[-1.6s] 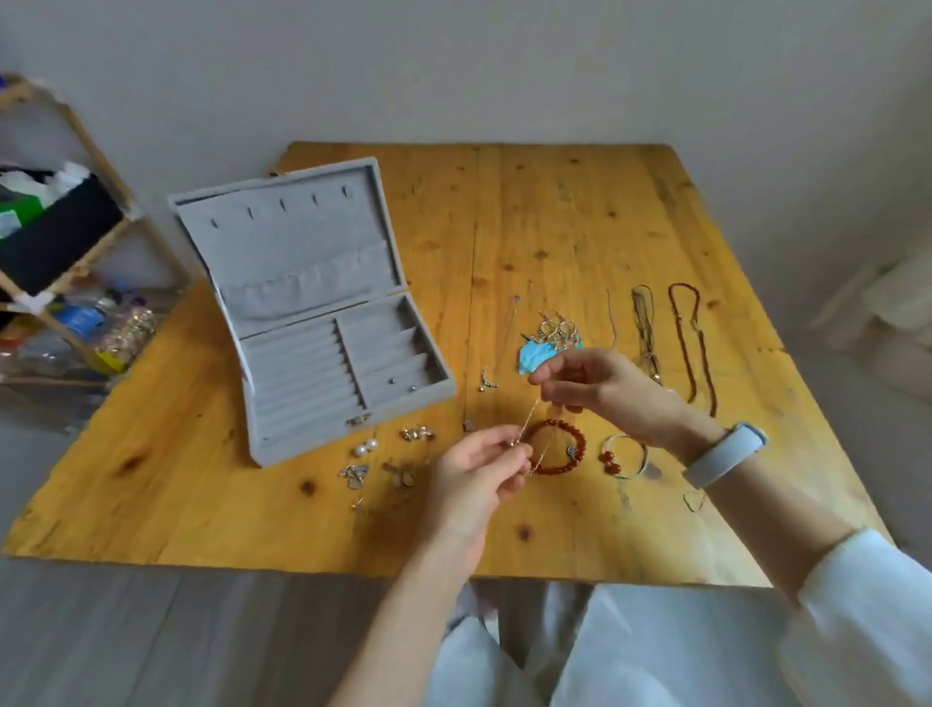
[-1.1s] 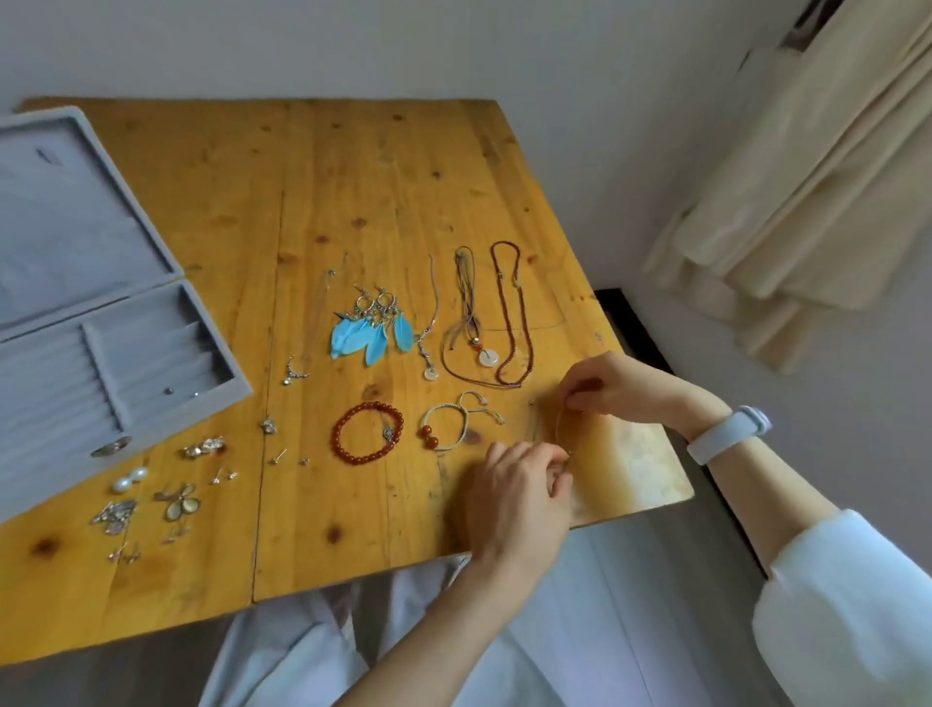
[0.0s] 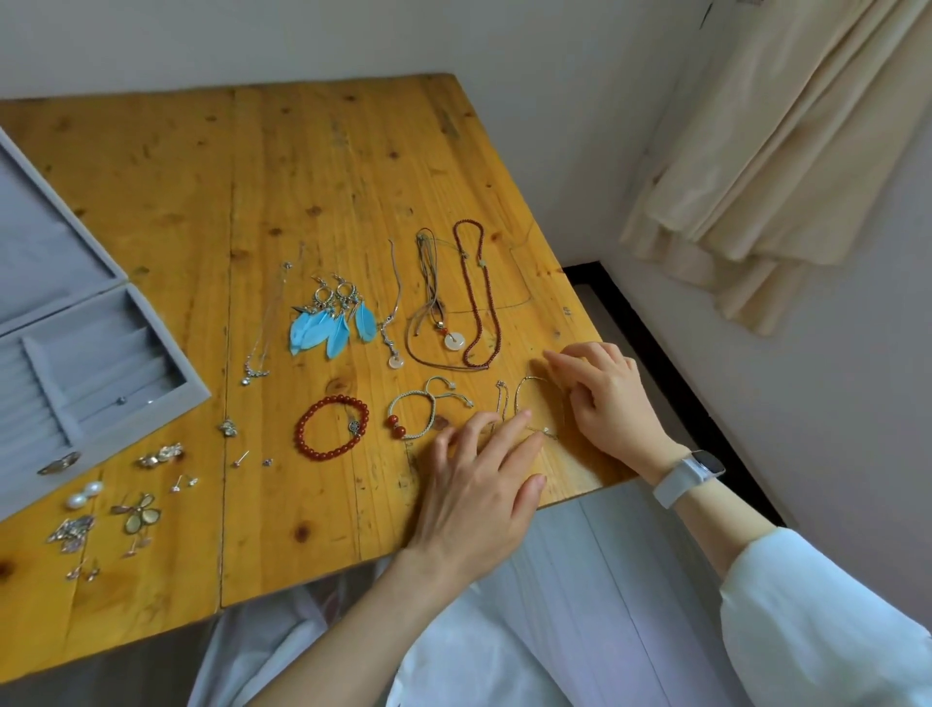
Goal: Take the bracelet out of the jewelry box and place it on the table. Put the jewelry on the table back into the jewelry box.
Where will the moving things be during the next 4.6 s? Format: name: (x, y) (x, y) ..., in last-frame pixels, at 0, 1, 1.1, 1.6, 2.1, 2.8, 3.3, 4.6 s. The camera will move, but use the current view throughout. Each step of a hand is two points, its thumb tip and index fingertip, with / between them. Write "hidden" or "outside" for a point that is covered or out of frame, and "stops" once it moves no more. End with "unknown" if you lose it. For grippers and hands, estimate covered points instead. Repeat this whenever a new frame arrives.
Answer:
fine silver chain necklace: (265, 335) (265, 335) (265, 335) (292, 343) (223, 316) outside outside outside
left hand: (538, 475)/(536, 443) (6, 538)/(43, 501) (26, 469)/(55, 441) (153, 335)/(136, 310) (174, 354)/(147, 330) outside outside outside
right hand: (580, 380)/(543, 355) (182, 463)/(143, 455) (192, 412)/(156, 405) (287, 259)/(294, 250) (172, 196)/(165, 209) outside outside outside

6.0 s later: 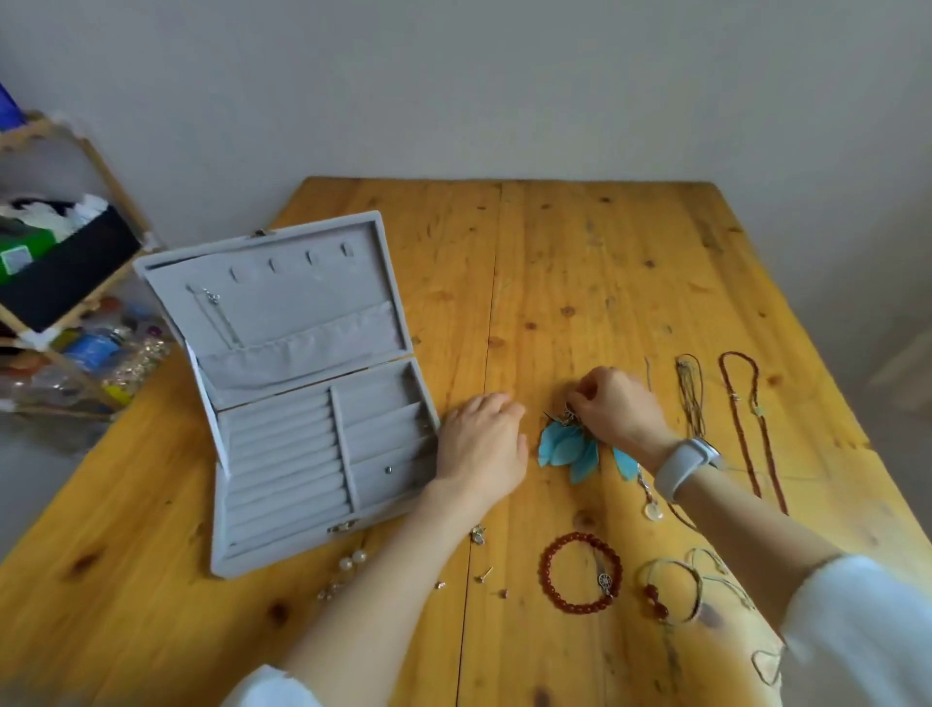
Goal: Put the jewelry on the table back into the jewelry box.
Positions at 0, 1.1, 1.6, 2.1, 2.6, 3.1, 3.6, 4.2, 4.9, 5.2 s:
blue feather earring: (604, 455) (483, 512) (477, 454) (272, 318) (250, 300) (261, 320) (243, 310) (260, 322) (255, 335) (256, 335)
blue feather earring: (561, 439) (442, 487) (173, 498) (120, 411) (163, 394) (198, 380) (226, 368) hidden hidden hidden
left hand: (523, 423)/(523, 391) (429, 457)/(434, 439) (197, 380)/(206, 381) (128, 342)/(152, 338) (244, 358)/(264, 341) (240, 372)/(261, 348) (252, 382)/(268, 361) (258, 386)/(274, 370) stops
right hand: (572, 385)/(580, 393) (465, 436)/(446, 421) (433, 362)/(426, 355) (293, 270)/(273, 263) (267, 235)/(257, 235) (266, 271)/(256, 269) (279, 236)/(271, 238) (256, 260)/(247, 264) (256, 276)/(246, 261) (282, 316)/(256, 290)

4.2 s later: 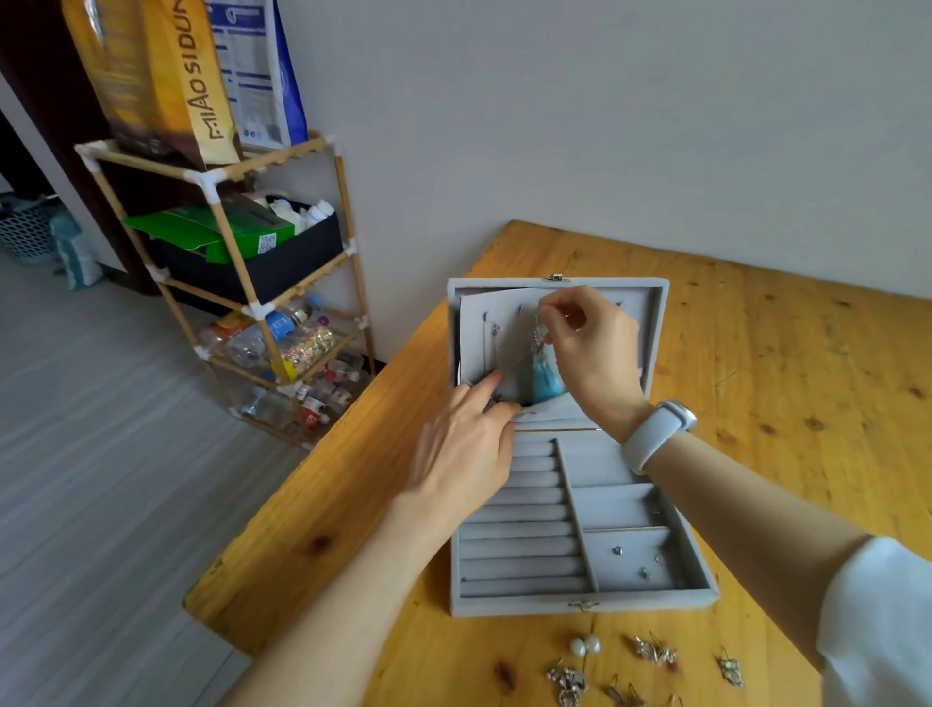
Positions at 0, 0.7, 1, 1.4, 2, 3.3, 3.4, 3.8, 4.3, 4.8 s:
blue feather earring: (543, 364) (525, 373) (518, 371) (517, 359) stops
blue feather earring: hidden hidden hidden (463, 397) (496, 453) (570, 339) (571, 359) (537, 369) (522, 371) (524, 372)
left hand: (505, 421)/(516, 408) (504, 422)/(514, 415) (497, 423)/(514, 412) (461, 396)/(482, 370) (501, 401)/(520, 391) (509, 430)/(505, 409) (508, 437)/(508, 412) (503, 446)/(512, 411) (510, 449)/(519, 408) (499, 453)/(507, 408)
right hand: (549, 303)/(537, 305) (538, 317)/(527, 300) (541, 359)/(522, 327) (563, 386)/(537, 373) (516, 414)/(532, 415) (597, 275)/(598, 285) (581, 295)/(578, 307) (544, 304)/(536, 310) (544, 311)/(530, 300) (548, 358)/(522, 330)

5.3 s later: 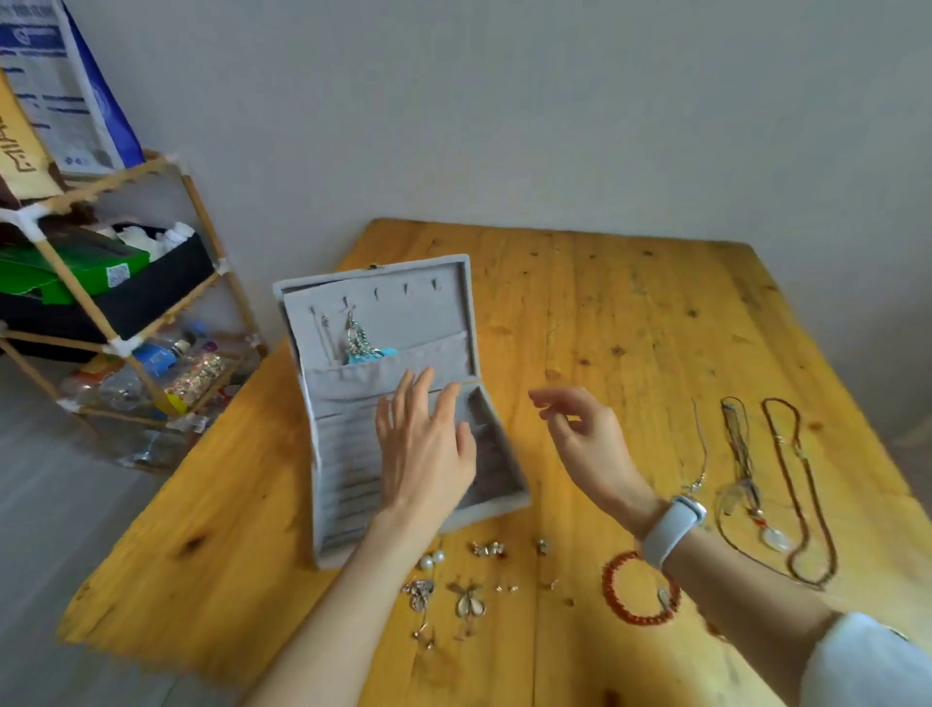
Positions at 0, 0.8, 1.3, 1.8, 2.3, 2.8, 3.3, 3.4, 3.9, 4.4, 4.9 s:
dark cord necklace with white pendant: (744, 474) (757, 498) (793, 448) (595, 311) (406, 252) (396, 214) (402, 219) (409, 252) (419, 305) (421, 317) (417, 291)
left hand: (454, 432)/(444, 396) (656, 445)/(642, 406) (657, 454)/(640, 414) (486, 375)/(494, 353) (399, 404)/(396, 362) (405, 383)/(402, 370) (418, 360)/(415, 359) (415, 365)/(411, 363) (398, 381)/(399, 372) (402, 375)/(396, 370) (404, 367)/(401, 320)
right hand: (547, 409)/(517, 393) (743, 401)/(751, 401) (763, 357)/(756, 358) (613, 210)/(613, 222) (418, 165)/(411, 170) (414, 102)/(411, 109) (418, 110)/(417, 117) (424, 155)/(422, 164) (427, 238)/(430, 246) (428, 282)/(427, 281) (428, 267)/(434, 274)

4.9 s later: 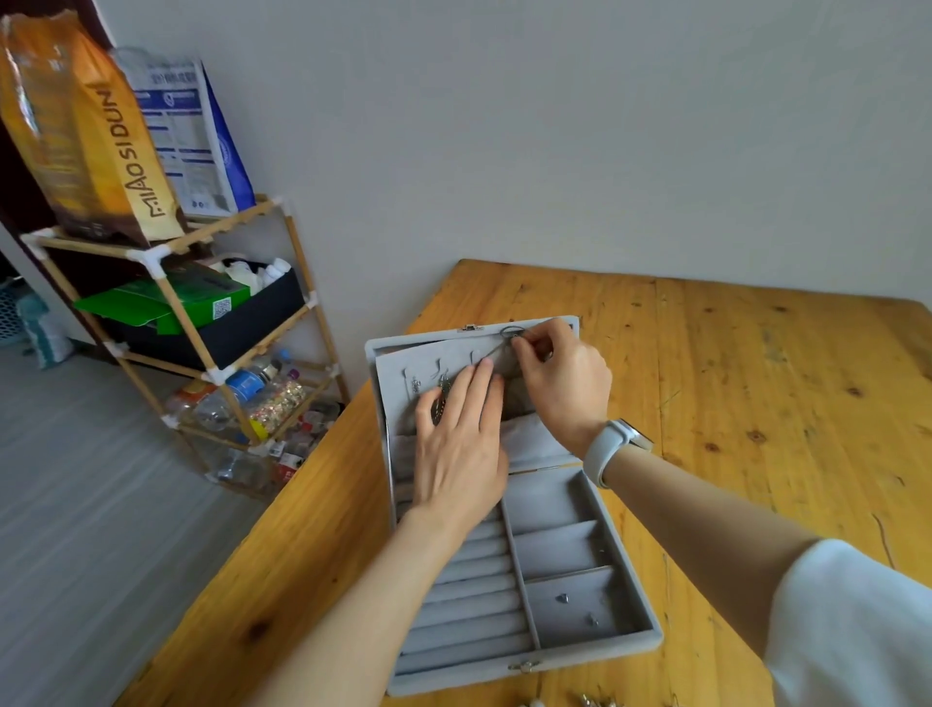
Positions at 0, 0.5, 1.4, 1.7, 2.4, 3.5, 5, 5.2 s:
dark cord necklace with white pendant: (510, 357) (506, 377) (505, 394) (506, 390) (499, 381) stops
dark red beaded necklace: outside outside outside outside outside outside (568, 306) (572, 316)
left hand: (488, 443)/(487, 386) (485, 456)/(486, 420) (481, 465)/(496, 441) (477, 445)/(492, 437) (479, 464)/(493, 436) (830, 560)/(799, 501) (506, 466)/(516, 428) (519, 449)/(531, 416)
right hand: (523, 330)/(529, 337) (535, 366)/(536, 335) (536, 437)/(526, 431) (534, 443)/(536, 443) (555, 465)/(533, 432) outside (607, 172)/(570, 166) (595, 169)/(561, 160)

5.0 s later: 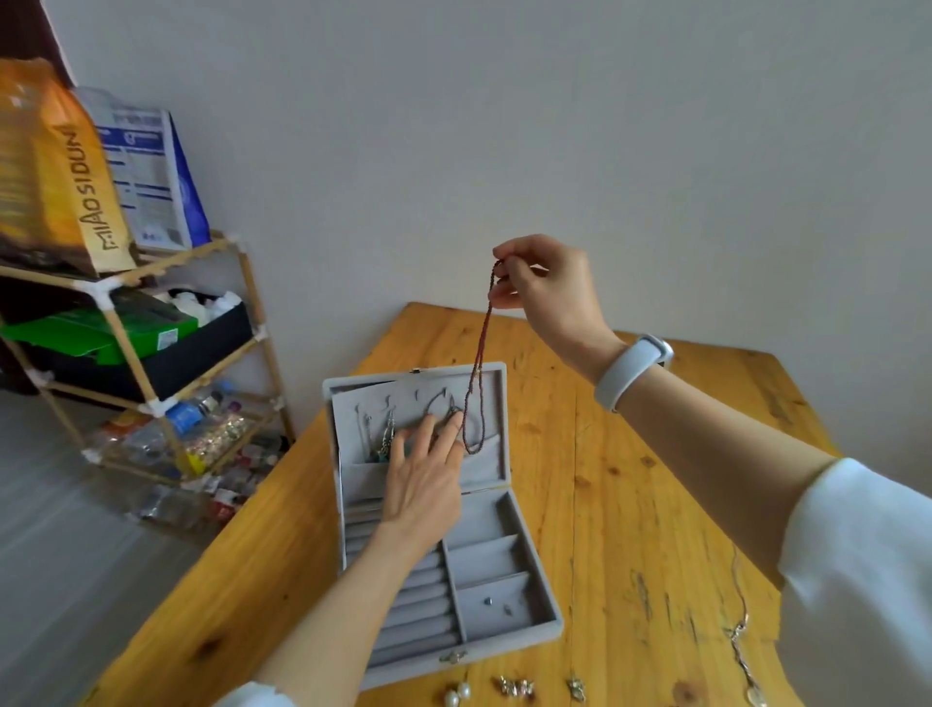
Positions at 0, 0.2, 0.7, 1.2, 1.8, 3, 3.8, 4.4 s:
dark red beaded necklace: (481, 364) (485, 370) (470, 390) (470, 409) (464, 446) (466, 422) stops
left hand: (443, 489)/(453, 456) (455, 474)/(466, 446) (454, 476)/(464, 444) (451, 496)/(452, 461) (443, 489)/(450, 465) (445, 492)/(453, 466) (424, 593)/(423, 559) outside/(418, 685)
right hand: (518, 262)/(492, 256) (510, 259)/(486, 251) (495, 305)/(476, 300) (492, 355)/(473, 354) (487, 435)/(470, 427) (495, 396)/(484, 387) (529, 587)/(510, 575) (472, 700)/(476, 688)

